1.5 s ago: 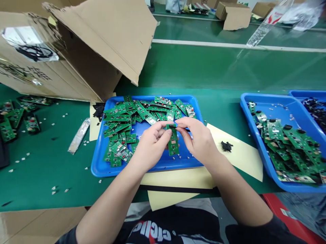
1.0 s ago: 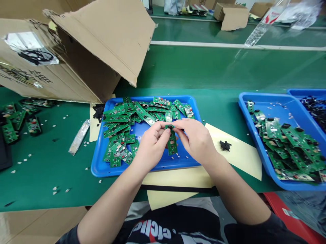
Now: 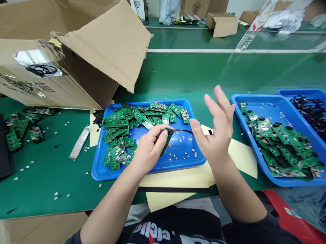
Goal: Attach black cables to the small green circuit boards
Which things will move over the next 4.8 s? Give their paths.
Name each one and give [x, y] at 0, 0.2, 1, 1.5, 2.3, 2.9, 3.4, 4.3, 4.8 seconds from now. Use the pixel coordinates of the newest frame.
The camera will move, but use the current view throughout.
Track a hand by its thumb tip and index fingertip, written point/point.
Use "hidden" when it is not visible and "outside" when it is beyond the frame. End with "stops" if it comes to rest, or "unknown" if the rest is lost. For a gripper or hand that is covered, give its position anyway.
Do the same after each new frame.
small green circuit board: [167, 141] [170, 136] [173, 135] [171, 128] [169, 135] [173, 136] [172, 139] [167, 146] [174, 135]
thin black strip: [182, 131] [186, 135] [187, 133] [188, 132] [175, 135] [186, 136] [188, 130] [182, 135] [193, 143]
left hand: [167, 132]/[173, 131] [170, 136]/[177, 135] [172, 138]/[176, 132] [170, 136]/[178, 119] [167, 134]/[168, 129] [178, 146]/[178, 130] [173, 135]/[179, 134] [174, 141]/[174, 154] [169, 138]/[176, 129]
right hand: [191, 120]/[194, 102] [185, 124]/[179, 129] [177, 138]/[175, 136] [194, 122]/[188, 128] [178, 138]/[177, 138] [179, 137]/[177, 138] [180, 128]/[180, 125] [189, 131]/[182, 123] [188, 123]/[181, 127]

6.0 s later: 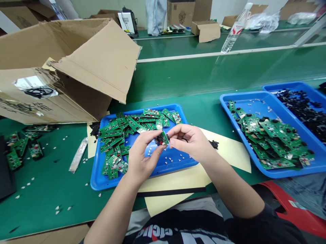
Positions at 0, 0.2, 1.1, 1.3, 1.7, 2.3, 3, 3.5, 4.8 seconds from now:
small green circuit board: [164, 139] [165, 140] [164, 146] [160, 144] [155, 142] [215, 119] hidden hidden hidden
small green circuit board: hidden hidden hidden hidden hidden hidden [122, 128] [159, 133] [167, 151]
thin black strip: [176, 139] [170, 138] [175, 131] [172, 134] [164, 135] [228, 122] [243, 116] [174, 124] [170, 139]
left hand: [164, 146]/[162, 132] [166, 147]/[168, 129] [159, 139]/[160, 130] [156, 138]/[155, 130] [147, 133]/[148, 134] [134, 121]/[128, 111] [130, 129]/[133, 120] [153, 134]/[150, 120] [167, 142]/[169, 134]
right hand: [167, 144]/[167, 139] [167, 140]/[168, 142] [168, 137]/[170, 128] [165, 145]/[167, 128] [161, 142]/[160, 128] [223, 123]/[223, 109] [235, 119]/[236, 105] [172, 131]/[170, 122] [173, 140]/[162, 128]

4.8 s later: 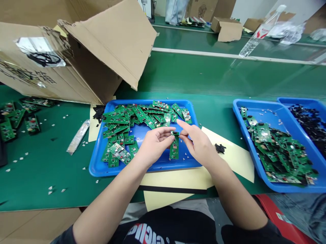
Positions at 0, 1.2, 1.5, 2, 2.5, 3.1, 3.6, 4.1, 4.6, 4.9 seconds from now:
small green circuit board: [174, 146] [175, 146] [176, 146] [175, 145] [175, 148] [173, 136] [170, 133] [173, 137] [177, 137] [179, 138]
thin black strip: [180, 134] [182, 136] [185, 135] [189, 133] [183, 136] [184, 131] [188, 135] [184, 145] [186, 142] [183, 140]
left hand: [176, 137]/[178, 129] [176, 137]/[178, 132] [176, 137]/[179, 132] [177, 135]/[178, 129] [181, 140]/[180, 137] [178, 138]/[180, 135] [178, 135]/[174, 129] [175, 136]/[180, 135] stops
right hand: [183, 136]/[175, 121] [181, 135]/[174, 125] [181, 135]/[180, 118] [184, 134]/[182, 122] [186, 135]/[179, 136] [178, 140]/[174, 130] [185, 140]/[179, 139] [186, 145]/[176, 135] [207, 124]/[183, 129] [184, 143]/[179, 135]

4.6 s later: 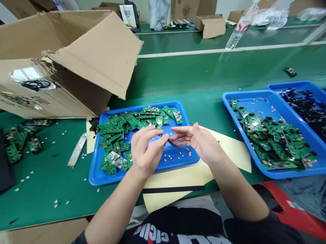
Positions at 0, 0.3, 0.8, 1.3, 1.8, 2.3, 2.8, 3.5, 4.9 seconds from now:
small green circuit board: [164, 140] [166, 141] [168, 143] [168, 141] [170, 147] [165, 150] [171, 144] [167, 139] [170, 147]
thin black strip: [173, 144] [170, 142] [170, 143] [172, 141] [179, 136] [178, 138] [177, 139] [176, 142] hidden
left hand: [162, 137]/[167, 138] [164, 139]/[167, 138] [169, 144]/[169, 141] [172, 148]/[171, 133] [171, 143]/[177, 133] [171, 138]/[172, 153] [177, 151]/[179, 138] [170, 141]/[168, 134] [165, 139]/[163, 135]
right hand: [189, 124]/[171, 131] [170, 145]/[167, 137] [171, 145]/[172, 144] [173, 142]/[169, 145] [178, 137]/[174, 137] [179, 137]/[172, 139] [190, 134]/[184, 119] [177, 144]/[173, 136] [188, 130]/[185, 127]

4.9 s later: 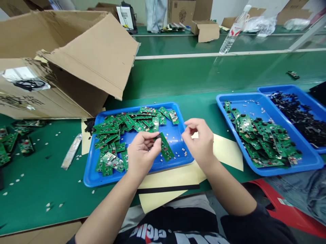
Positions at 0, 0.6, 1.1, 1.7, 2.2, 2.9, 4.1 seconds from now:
small green circuit board: [166, 147] [162, 138] [279, 128] hidden hidden hidden hidden
thin black strip: hidden [168, 122] [190, 131] [213, 141] [215, 138] hidden hidden
yellow backing sheet with black strips: [170, 179] [170, 179] [170, 179] [170, 179] [170, 179] [170, 179] [177, 185]
left hand: [161, 139]/[159, 135] [157, 133]/[155, 128] [167, 139]/[167, 131] [210, 146]/[211, 142] [216, 134]/[210, 145] [212, 140]/[207, 135] [133, 203]/[128, 198]
right hand: [183, 131]/[180, 128] [167, 139]/[168, 112] [274, 128]/[287, 113] [219, 139]/[212, 137] [222, 143]/[214, 136] [216, 141]/[215, 134] [143, 202]/[136, 202]

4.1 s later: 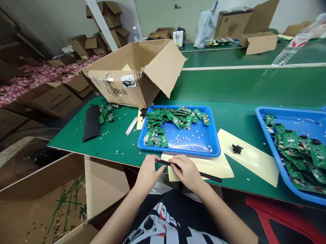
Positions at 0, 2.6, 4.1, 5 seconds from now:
small green circuit board: [163, 140] [162, 138] [195, 112] [190, 123]
thin black strip: [183, 169] [256, 180] [208, 131] [197, 123]
yellow backing sheet with black strips: [199, 167] [191, 164] stops
left hand: [164, 166]/[160, 162] [169, 144]/[163, 139] [191, 122]/[195, 118] [195, 123]/[195, 121]
right hand: [172, 165]/[167, 164] [284, 170]/[299, 166] [205, 116]/[210, 110] [199, 125]/[193, 124]

